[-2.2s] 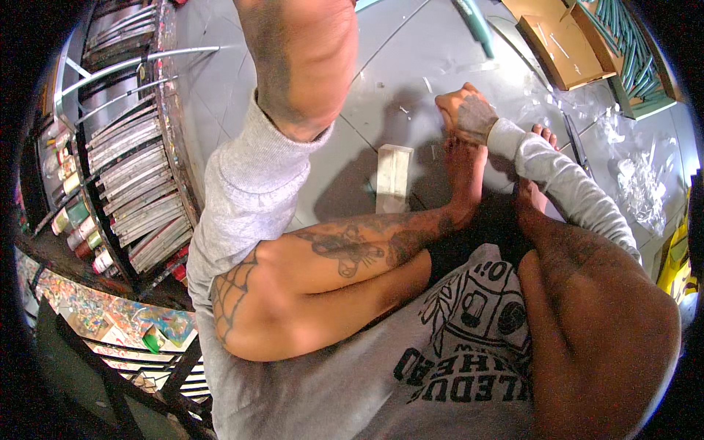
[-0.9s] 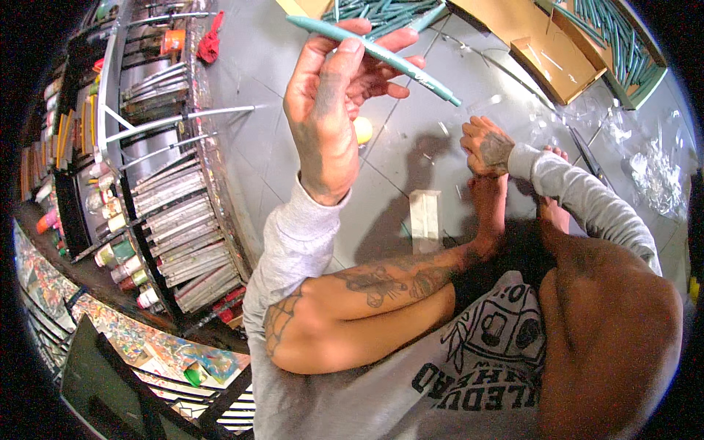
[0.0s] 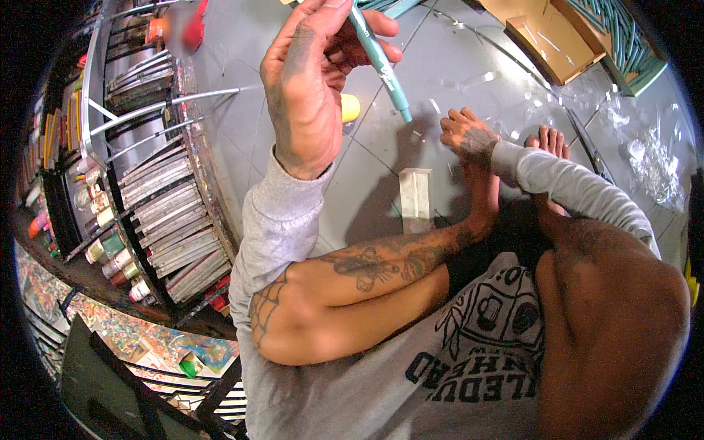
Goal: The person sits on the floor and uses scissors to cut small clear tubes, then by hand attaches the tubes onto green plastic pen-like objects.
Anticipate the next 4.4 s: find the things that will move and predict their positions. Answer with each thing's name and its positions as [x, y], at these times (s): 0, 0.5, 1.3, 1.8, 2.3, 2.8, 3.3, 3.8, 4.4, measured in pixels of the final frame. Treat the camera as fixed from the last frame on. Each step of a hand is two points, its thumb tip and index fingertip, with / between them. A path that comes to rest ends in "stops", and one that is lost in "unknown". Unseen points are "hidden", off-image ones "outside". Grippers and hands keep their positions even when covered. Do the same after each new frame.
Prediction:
green plastic pen: [376, 57] [367, 67] [363, 49] [424, 139] [465, 151] [477, 158] [587, 95] [596, 57] [604, 77]
small clear tube with white strip: hidden hidden hidden hidden hidden hidden [620, 143] [639, 139] [658, 151]
left hand: [309, 9]/outside [392, 59]/[403, 65] [402, 59]/[406, 63] [441, 148]/[437, 151] [470, 159]/[464, 149] [481, 169]/[475, 158] [609, 107]/[599, 152] [624, 65]/[627, 132] [658, 144]/[637, 141]
right hand: [454, 144]/[449, 142] [470, 106]/[473, 109] [491, 13]/[471, 22] [599, 206]/[600, 204] [598, 215]/[609, 203] [592, 197]/[592, 189] [648, 181]/[655, 181] [662, 176]/[670, 173] [670, 180]/[678, 174]

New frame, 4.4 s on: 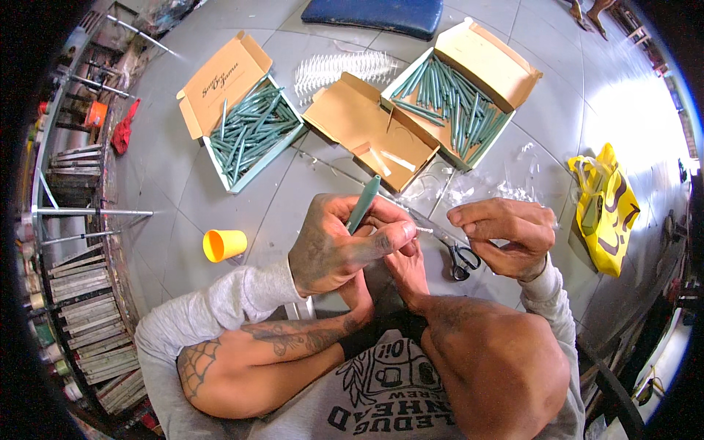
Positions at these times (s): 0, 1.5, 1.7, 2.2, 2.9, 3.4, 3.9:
green plastic pen: [362, 207] [285, 217] [279, 217] [281, 246] [281, 228] [310, 239] [301, 234]
small clear tube with white strip: [424, 230] [316, 222] [313, 212] [298, 210] [319, 222] [356, 244] [354, 231]
small clear tube: hidden hidden hidden hidden [344, 221] [385, 221] [416, 227]
left hand: [410, 230]/[409, 231] [311, 224]/[321, 228] [302, 217]/[314, 215] [287, 222]/[302, 216] [303, 229]/[313, 230] [336, 243]/[347, 248] [333, 234]/[345, 237]
right hand: [472, 233]/[472, 227] [389, 248]/[388, 241] [332, 275]/[329, 267] [324, 282]/[322, 277] [353, 207]/[354, 208] [396, 190]/[383, 202] [412, 199]/[399, 203]

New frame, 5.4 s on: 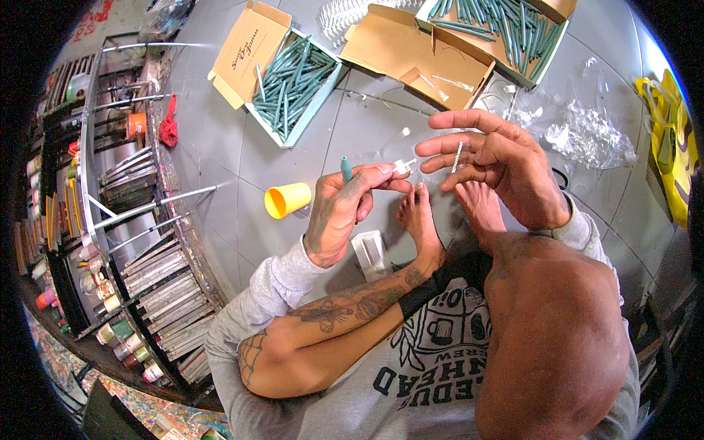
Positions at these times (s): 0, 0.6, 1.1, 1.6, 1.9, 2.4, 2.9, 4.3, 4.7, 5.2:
green plastic pen: [347, 173] [348, 172] [349, 173] [346, 177] [374, 192] [377, 196] [363, 195] [355, 184] [408, 224] [362, 170]
small clear tube with white strip: [405, 165] [405, 166] [405, 165] [406, 163] [412, 206] [424, 215] [426, 206] [394, 153] [440, 235] hidden
small clear tube: [458, 157] [457, 156] [458, 155] [457, 156] [454, 150] [451, 149] [449, 155] [448, 168] [449, 153] [442, 136]
left hand: [380, 168]/[396, 173] [380, 169]/[398, 174] [381, 168]/[398, 174] [390, 171]/[398, 171] [402, 196]/[402, 208] [413, 202]/[412, 213] [410, 191]/[417, 205] [373, 155]/[386, 162] [431, 234]/[419, 227] [429, 159]/[425, 154]
right hand: [475, 142]/[439, 123] [475, 148]/[439, 125] [472, 147]/[439, 124] [465, 143]/[448, 121] [467, 141]/[447, 113] [470, 139]/[451, 116] [465, 149]/[445, 125] [460, 160]/[441, 136] [463, 145]/[434, 123] [469, 131]/[431, 101]

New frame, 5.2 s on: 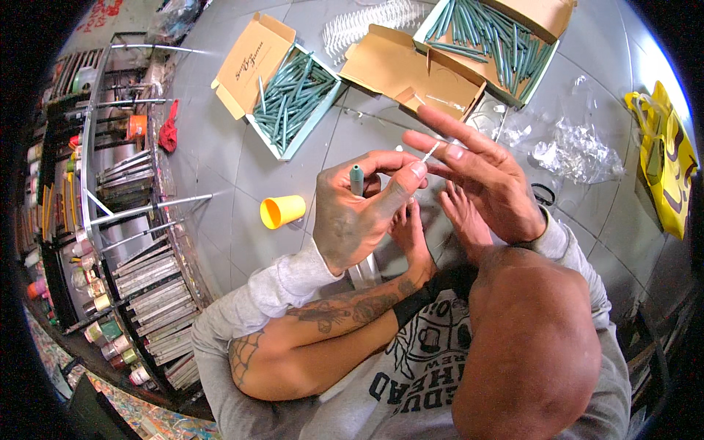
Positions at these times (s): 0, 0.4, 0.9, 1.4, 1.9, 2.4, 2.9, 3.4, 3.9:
green plastic pen: [356, 181] [338, 176] [341, 181] [340, 114] [367, 103] [376, 101] [381, 103] [395, 113] [402, 206]
black scissors: [541, 194] [515, 183] [516, 184] [528, 138] [521, 149] [517, 147] [522, 152] [519, 160] [521, 211]
small clear tube: [430, 152] [420, 151] [439, 131] [452, 73] [473, 78] [477, 87] [483, 90] hidden hidden
left hand: [418, 172]/[415, 169] [406, 167]/[402, 171] [413, 157]/[415, 157] [433, 90]/[437, 93] [461, 94]/[457, 84] [468, 113]/[466, 101] [470, 110]/[468, 99] [468, 122]/[465, 116] [417, 222]/[404, 231]
right hand: [455, 147]/[422, 120] [532, 204]/[540, 183] [529, 221]/[528, 191] [579, 278]/[531, 160] [558, 282]/[527, 166] [553, 275]/[532, 169] [549, 274]/[534, 171] [538, 267]/[537, 182] [517, 248]/[535, 225]

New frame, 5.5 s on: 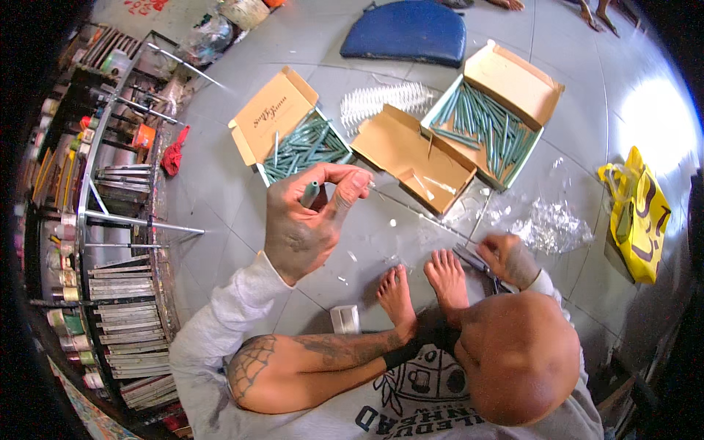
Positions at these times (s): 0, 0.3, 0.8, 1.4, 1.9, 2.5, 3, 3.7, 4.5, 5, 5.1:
green plastic pen: [310, 195] [292, 210] [293, 217] [302, 224] [319, 243] [327, 249] [337, 255] [328, 260] stops
small clear tube: [373, 185] [347, 167] [347, 174] [359, 184] [370, 195] [373, 196] [380, 199] stops
left hand: [365, 176]/[365, 177] [336, 165]/[331, 165] [330, 167]/[326, 175] [352, 177]/[341, 176] [362, 186]/[354, 179] [364, 191]/[355, 186] [367, 197]/[361, 184] [364, 197]/[359, 190] stops
right hand: [486, 256]/[488, 250] [353, 172]/[359, 159] [384, 163]/[365, 166] [375, 181]/[369, 182] [385, 201]/[378, 194] [387, 203]/[379, 197] [384, 207]/[384, 198] [388, 215]/[382, 200] [385, 219]/[384, 200] [394, 206]/[383, 201] [394, 205]/[385, 202]

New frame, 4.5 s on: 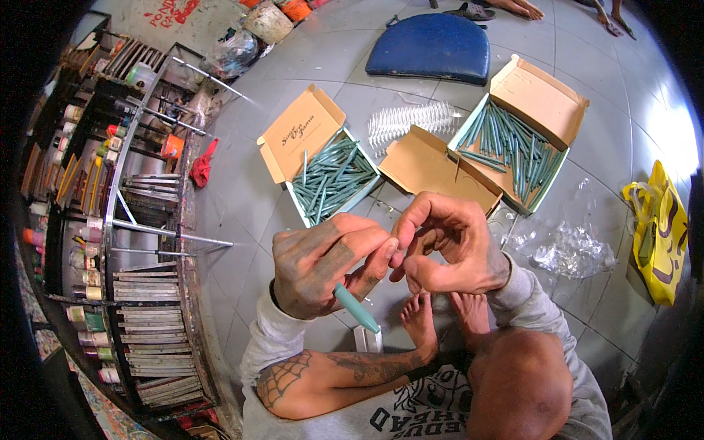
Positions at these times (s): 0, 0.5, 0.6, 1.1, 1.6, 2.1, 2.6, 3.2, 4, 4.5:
green plastic pen: [349, 301] [348, 300] [347, 300] [351, 302] [336, 270] [344, 255] [342, 279] [348, 292] [343, 302] [351, 307]
small clear tube: [398, 250] [399, 249] [399, 249] [400, 249] [385, 248] [386, 244] [390, 254] [391, 247] [389, 228] [395, 227]
left hand: [384, 243]/[381, 239] [384, 241]/[381, 239] [386, 241]/[383, 239] [388, 243]/[383, 239] [381, 237]/[367, 238] [380, 237]/[369, 256] [383, 235]/[375, 242] [388, 235]/[378, 232] [373, 227]/[371, 221] [377, 240]/[383, 229]
right hand: [405, 264]/[404, 244] [413, 250]/[404, 244] [414, 250]/[405, 245] [408, 252]/[406, 245] [425, 246]/[419, 218] [401, 269]/[400, 251] [401, 259]/[402, 239] [404, 252]/[399, 237] [403, 237]/[411, 217] [405, 233]/[411, 219]

